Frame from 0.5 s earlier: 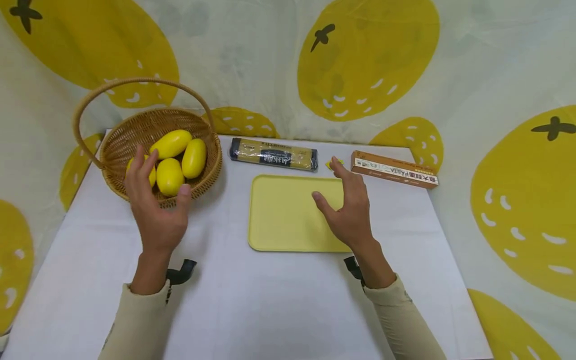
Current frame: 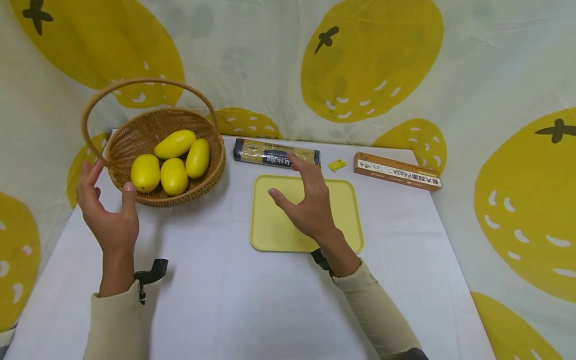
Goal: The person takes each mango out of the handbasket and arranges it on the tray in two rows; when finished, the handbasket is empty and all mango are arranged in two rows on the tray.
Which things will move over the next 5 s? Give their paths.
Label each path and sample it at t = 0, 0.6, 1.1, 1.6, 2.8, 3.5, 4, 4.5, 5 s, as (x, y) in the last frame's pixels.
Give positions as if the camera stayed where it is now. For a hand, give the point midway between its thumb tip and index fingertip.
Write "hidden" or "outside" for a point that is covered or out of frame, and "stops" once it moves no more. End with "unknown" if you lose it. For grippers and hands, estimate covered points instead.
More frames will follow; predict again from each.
left hand: (118, 172) (125, 174) (130, 175) (133, 176) stops
right hand: (284, 173) (233, 165) (194, 155) (163, 153) (141, 165) (138, 172) (139, 172) (139, 170) (151, 158)

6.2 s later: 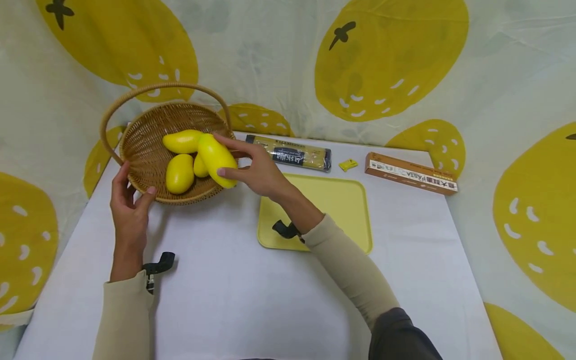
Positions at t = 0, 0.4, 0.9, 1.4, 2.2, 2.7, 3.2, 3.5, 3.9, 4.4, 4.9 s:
yellow mango: (218, 160) (245, 162) (269, 170) (282, 181) (283, 184) stops
right hand: (220, 154) (247, 156) (271, 165) (283, 177) (287, 184) (279, 179) (252, 163) (235, 155) (211, 151) (201, 153) (197, 154)

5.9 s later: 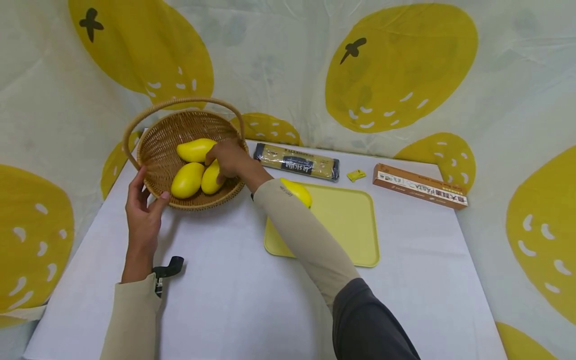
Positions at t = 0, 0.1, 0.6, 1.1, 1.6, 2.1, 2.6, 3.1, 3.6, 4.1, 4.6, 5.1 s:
yellow mango: (213, 176) (212, 177) (211, 183) (207, 185) (206, 184) (209, 178) (211, 172) (229, 172) (260, 172) (293, 180) (321, 187) (338, 192)
right hand: (215, 172) (214, 176) (214, 184) (210, 184) (209, 184) (211, 178) (215, 171) (232, 170) (265, 171) (299, 178) (328, 185) (344, 191)

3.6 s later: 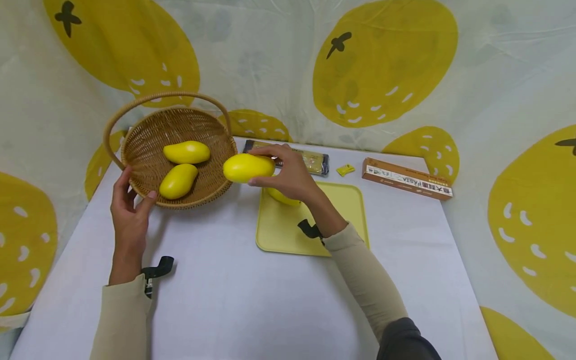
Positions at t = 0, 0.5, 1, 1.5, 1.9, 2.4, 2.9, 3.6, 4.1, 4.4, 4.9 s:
yellow mango: (248, 168) (282, 175) (311, 182) (328, 187) (332, 192) stops
right hand: (254, 167) (289, 173) (317, 180) (333, 186) (339, 191) (337, 190) (316, 177) (261, 167) (218, 159) (197, 154) (184, 144)

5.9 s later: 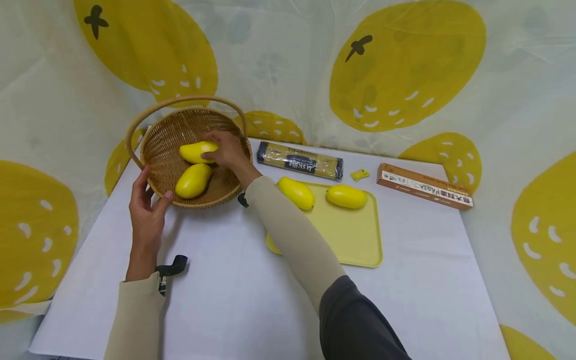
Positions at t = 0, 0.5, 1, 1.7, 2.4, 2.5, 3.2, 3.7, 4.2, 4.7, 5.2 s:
yellow mango: (200, 152) (199, 152) (197, 158) (194, 160) (192, 165) (193, 165) (206, 174) (231, 183) (263, 199) (288, 215) (296, 223)
right hand: (206, 145) (206, 147) (203, 155) (199, 155) (198, 162) (199, 163) (215, 173) (241, 183) (274, 200) (298, 216) (304, 224)

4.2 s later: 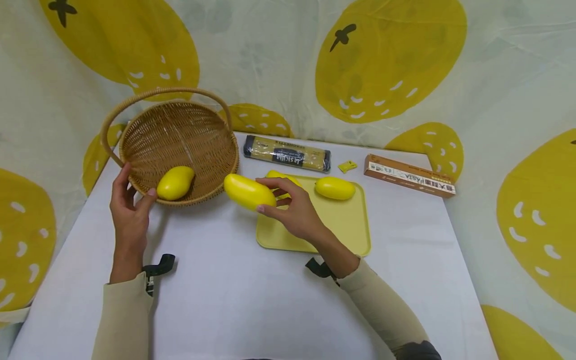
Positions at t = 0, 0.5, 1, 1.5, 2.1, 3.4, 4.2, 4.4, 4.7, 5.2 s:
yellow mango: (250, 193) (277, 209) (285, 217) (284, 219) (283, 220) (277, 222) (271, 226) stops
right hand: (261, 194) (287, 210) (293, 218) (292, 220) (288, 222) (279, 218) (235, 190) (219, 182) (198, 172) (176, 170)

